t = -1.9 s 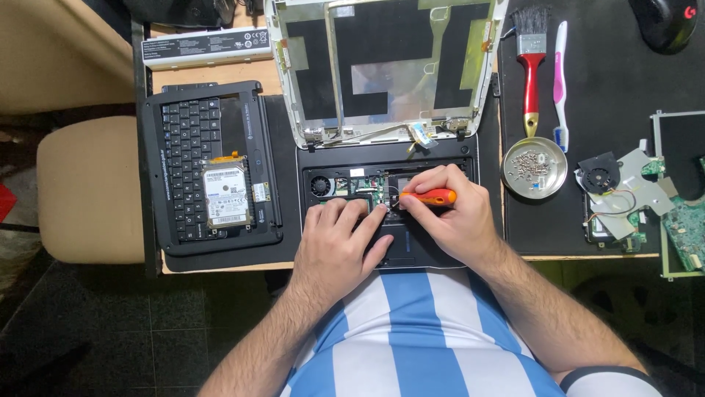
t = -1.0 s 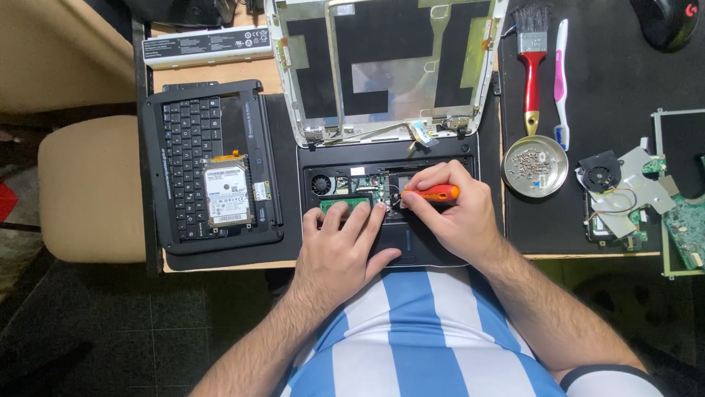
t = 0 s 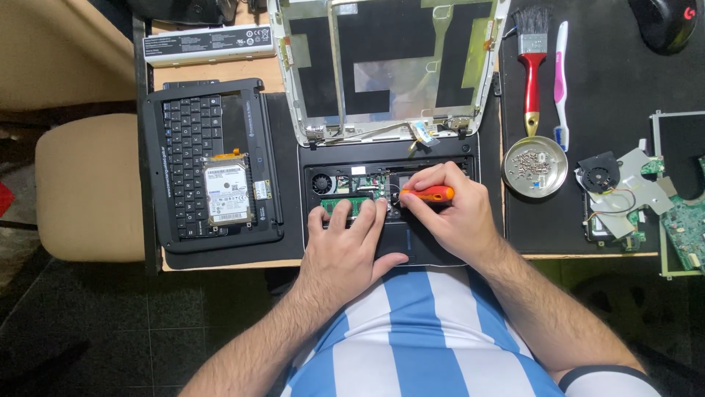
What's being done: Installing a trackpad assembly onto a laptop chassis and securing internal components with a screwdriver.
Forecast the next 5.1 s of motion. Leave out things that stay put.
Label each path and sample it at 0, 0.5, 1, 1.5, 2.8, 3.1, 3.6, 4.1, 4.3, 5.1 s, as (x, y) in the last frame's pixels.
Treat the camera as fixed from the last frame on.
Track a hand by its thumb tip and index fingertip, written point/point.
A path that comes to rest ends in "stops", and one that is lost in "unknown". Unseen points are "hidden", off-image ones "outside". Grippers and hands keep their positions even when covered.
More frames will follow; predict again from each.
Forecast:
orange-red screwdriver: (430, 194) (428, 195) (425, 196) (431, 196) (468, 213) (440, 263) (437, 266) (418, 218) (410, 216) (410, 216)
small wireless card with white label: (262, 189) (262, 189) (262, 189) (262, 189) (266, 192) (305, 207) (380, 234) (382, 203) stops
left hand: (403, 258)/(381, 204) (402, 256)/(381, 203) (402, 259)/(380, 204) (403, 258)/(382, 203) (265, 202)/(263, 198) (366, 239)/(358, 221) (376, 234)/(373, 217) (340, 213)/(349, 214) (347, 215)/(356, 215) (348, 217)/(358, 213)
right hand: (406, 197)/(415, 187) (404, 197)/(413, 187) (401, 199)/(409, 187) (407, 197)/(417, 189) (424, 200)/(433, 192) (393, 244)/(387, 235) (390, 243)/(384, 237) (395, 218)/(390, 186) stops

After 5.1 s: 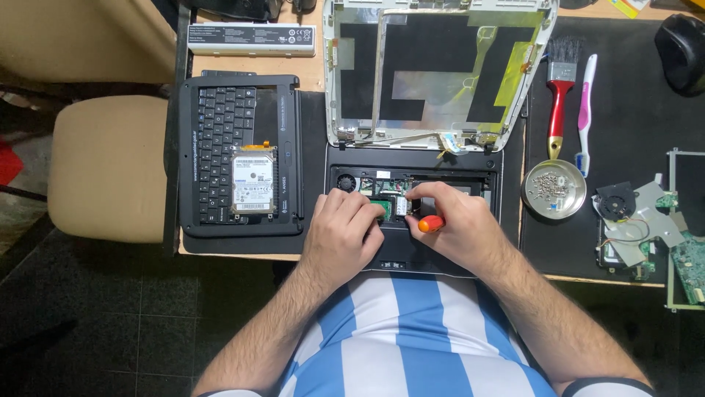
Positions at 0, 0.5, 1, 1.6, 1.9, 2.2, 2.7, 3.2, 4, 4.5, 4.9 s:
orange-red screwdriver: (430, 223) (432, 221) (443, 234) (439, 233) (436, 237) (436, 237) (439, 236) (443, 267) (467, 290) (497, 279) (538, 259)
left hand: (371, 217)/(380, 214) (378, 221)/(386, 215) (394, 231)/(400, 217) (401, 235)/(402, 213) (398, 228)/(401, 211) (402, 233)/(406, 212) (402, 235)/(408, 214) (403, 232)/(408, 212) (404, 230)/(409, 210) (400, 230)/(406, 214) (371, 218)/(372, 217)
right hand: (413, 223)/(411, 191) (412, 221)/(408, 192) (423, 225)/(417, 205) (426, 228)/(421, 211) (423, 231)/(422, 217) (422, 232)/(420, 217) (421, 224)/(422, 212) (429, 255)/(432, 249) (449, 294)/(442, 277) (480, 282)/(464, 278) (546, 266)/(512, 254)

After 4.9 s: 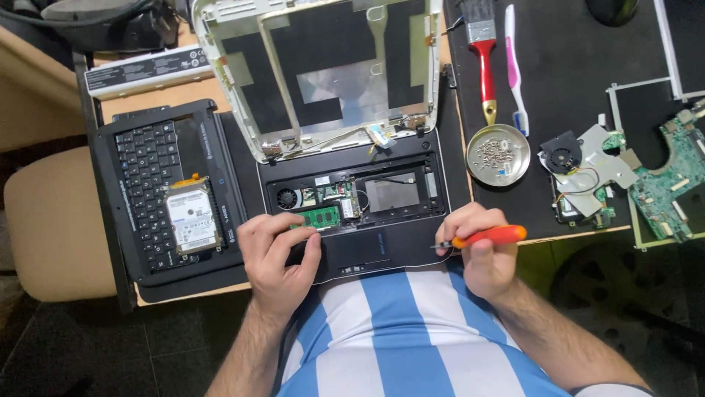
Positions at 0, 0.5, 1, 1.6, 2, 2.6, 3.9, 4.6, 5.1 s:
orange-red screwdriver: (485, 237) (500, 216) (487, 215) (481, 203) (494, 205) (471, 208) (510, 219) (559, 226) (548, 230)
open laptop chassis: (348, 156) (348, 156) (348, 156) (353, 158) (330, 165) (344, 168) stops
left hand: (315, 231)/(315, 230) (316, 224)/(288, 194) (357, 218)/(348, 197) (297, 226)/(266, 184) (276, 256)/(241, 207) (294, 238)/(268, 202) (348, 231)/(333, 212) (357, 238)/(355, 225) (353, 239)/(350, 225)
right hand: (491, 244)/(462, 236) (486, 226)/(471, 237) (465, 213)/(464, 230) (444, 203)/(456, 215) (455, 208)/(465, 225) (439, 209)/(454, 230) (496, 199)/(501, 204) (530, 217)/(539, 228) (529, 222)/(526, 231)

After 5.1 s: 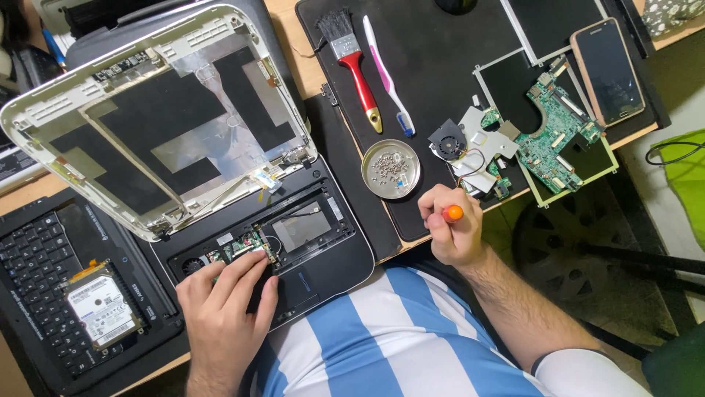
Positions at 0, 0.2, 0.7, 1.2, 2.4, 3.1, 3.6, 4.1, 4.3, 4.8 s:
orange-red screwdriver: (452, 214) (453, 213) (460, 212) (455, 210) (428, 175) (426, 171) (444, 163) (440, 155) (445, 149) (452, 145)
left hand: (274, 274)/(266, 261) (274, 272)/(267, 261) (271, 272)/(266, 260) (268, 271)/(266, 259) (271, 272)/(267, 258) (273, 273)/(266, 257) (272, 275)/(266, 258) (275, 273)/(266, 260) (280, 262)/(270, 253) (375, 187)/(366, 171)
right hand: (432, 212)/(436, 218) (434, 213)/(437, 218) (434, 211)/(438, 210) (433, 206)/(446, 198) (403, 176)/(426, 159) (402, 173)/(423, 157) (418, 165)/(445, 151) (414, 159)/(440, 143) (419, 153)/(446, 137) (427, 146)/(453, 132)

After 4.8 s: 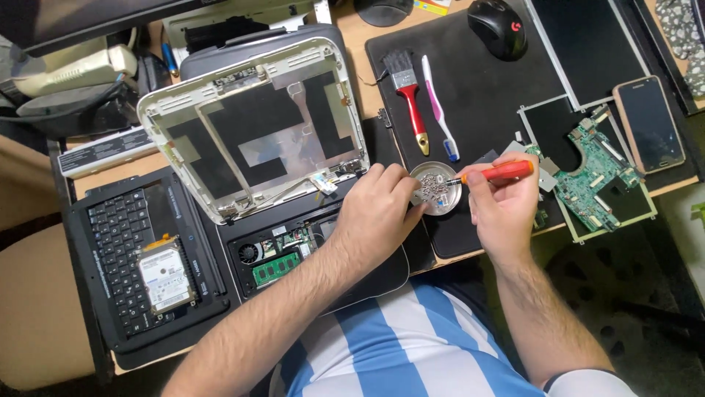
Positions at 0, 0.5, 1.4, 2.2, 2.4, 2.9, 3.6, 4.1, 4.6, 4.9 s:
orange-red screwdriver: (496, 173) (488, 175) (486, 185) (368, 239) (364, 238) (364, 238) (348, 234) (341, 241) stops
left hand: (418, 204)/(412, 188) (429, 193)/(423, 189) (408, 211)/(404, 206) (324, 253)/(317, 252) (325, 253)/(318, 252) (325, 255)/(318, 251) (316, 284)/(309, 261) (318, 282)/(310, 261) (317, 281)/(312, 262) (327, 288)/(317, 260)
right hand: (472, 172)/(498, 163) (466, 174)/(492, 165) (461, 182)/(485, 174) (347, 253)/(348, 241) (342, 251)/(344, 239) (342, 250)/(344, 238) (333, 246)/(331, 234) (330, 252)/(323, 241) (330, 253)/(323, 244) (330, 254)/(319, 236)

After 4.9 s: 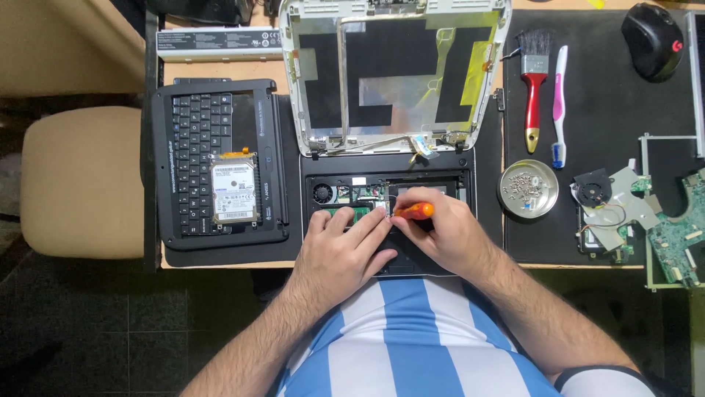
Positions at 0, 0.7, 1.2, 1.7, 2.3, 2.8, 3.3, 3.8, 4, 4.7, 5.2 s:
orange-red screwdriver: (414, 212) hidden hidden hidden hidden hidden hidden (404, 215) (451, 220) (401, 217) (403, 208)
left hand: (393, 252)/(387, 222) (393, 257)/(385, 225) (390, 252)/(385, 227) (390, 251)/(384, 232) (389, 251)/(383, 234) (389, 251)/(380, 237) (391, 250)/(382, 230) (390, 251)/(385, 231) (388, 249)/(382, 232) (386, 246)/(381, 231) (387, 244)/(382, 223)
right hand: (400, 220)/(399, 198) (402, 224)/(390, 213) (403, 223)/(400, 208) (414, 220)/(404, 212) (414, 226)/(395, 220) (403, 230)/(393, 221) (395, 234)/(394, 225) (421, 218)/(411, 210) (450, 228)/(444, 217) (411, 216)/(404, 210) (410, 210)/(402, 204)

